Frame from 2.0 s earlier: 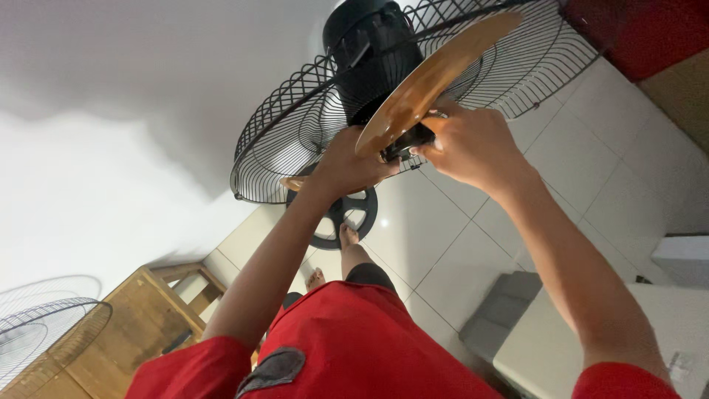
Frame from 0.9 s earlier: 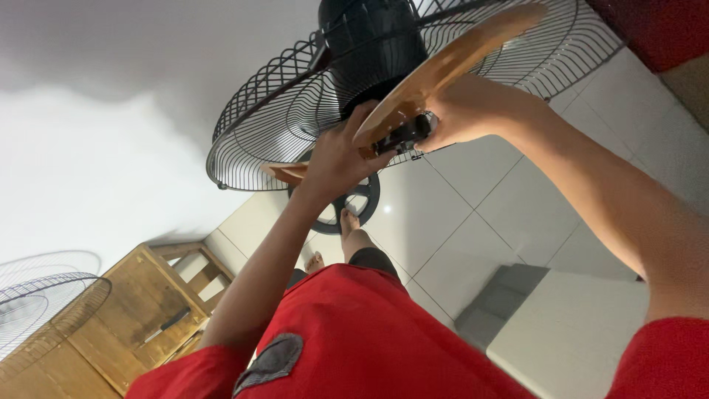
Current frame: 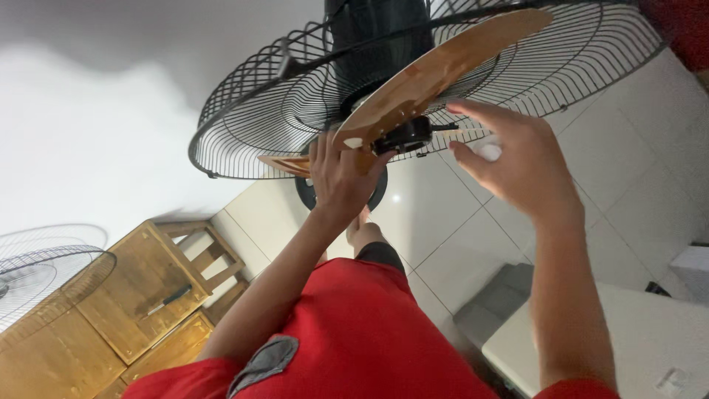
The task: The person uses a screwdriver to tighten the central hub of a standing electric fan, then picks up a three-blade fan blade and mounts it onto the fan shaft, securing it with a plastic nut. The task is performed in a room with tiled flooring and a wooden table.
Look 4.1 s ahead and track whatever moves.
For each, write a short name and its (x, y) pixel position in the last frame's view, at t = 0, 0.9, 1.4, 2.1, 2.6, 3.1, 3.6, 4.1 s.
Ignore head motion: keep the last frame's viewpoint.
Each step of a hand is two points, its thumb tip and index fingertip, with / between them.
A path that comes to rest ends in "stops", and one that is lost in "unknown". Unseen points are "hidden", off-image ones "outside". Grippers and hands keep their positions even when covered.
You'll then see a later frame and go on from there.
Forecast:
orange three-blade fan blade: (401, 133) (376, 163) (381, 166) (392, 178) (390, 180) (390, 168) (359, 204) (339, 229)
white plastic nut: (489, 151) (442, 163) (423, 168) hidden hidden hidden hidden (461, 245)
left hand: (390, 154)/(364, 148) (377, 181)/(386, 182) (385, 184)/(394, 188) (395, 194)/(378, 191) (385, 194)/(386, 209) (385, 189)/(392, 191) (358, 214)/(367, 217) (338, 243)/(343, 236)
right hand: (447, 148)/(453, 105) (396, 178)/(402, 156) (402, 177)/(402, 152) (419, 180)/(413, 154) (420, 184)/(413, 150) (434, 174)/(420, 147) (463, 237)/(450, 238) (483, 270)/(462, 268)

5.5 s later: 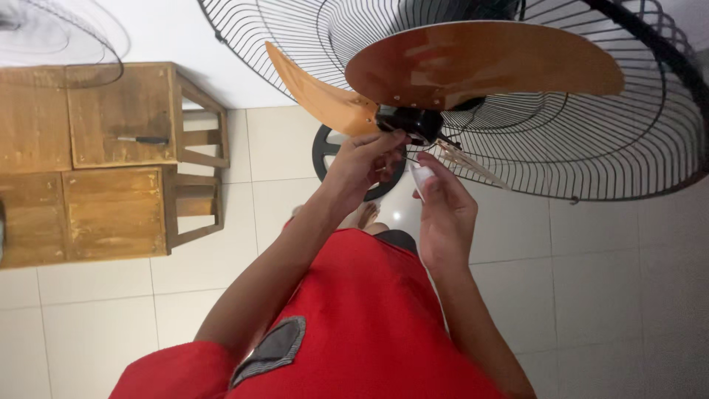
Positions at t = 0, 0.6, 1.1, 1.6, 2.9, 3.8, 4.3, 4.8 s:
orange three-blade fan blade: (408, 120) (511, 151) (549, 187) (548, 186) (543, 185) (536, 181) (543, 177) (554, 174)
white plastic nut: (423, 177) (480, 173) (524, 202) (532, 209) (532, 208) (536, 205) (534, 199) (532, 195)
left hand: (395, 134)/(405, 143) (441, 155)/(437, 120) (508, 200)/(561, 149) (525, 199)/(574, 166) (529, 211)/(542, 193) (512, 199)/(537, 159) (519, 197)/(552, 160) (525, 195)/(552, 171)
right hand: (432, 176)/(425, 160) (463, 174)/(493, 174) (506, 203)/(533, 205) (515, 212)/(543, 214) (517, 200)/(550, 212) (550, 222)/(545, 220) (558, 209)/(513, 197) (555, 214)/(534, 206)

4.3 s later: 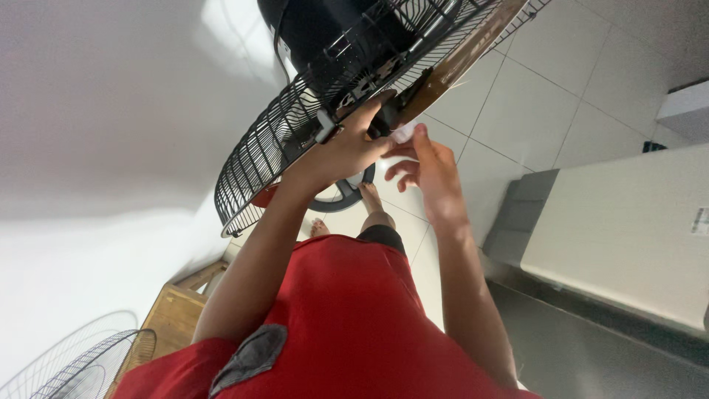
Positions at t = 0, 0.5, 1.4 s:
left hand: (392, 145)/(387, 95) (387, 146)/(388, 107) (378, 146)/(370, 88)
right hand: (418, 127)/(396, 141) (422, 130)/(412, 134) (407, 120)/(382, 138)

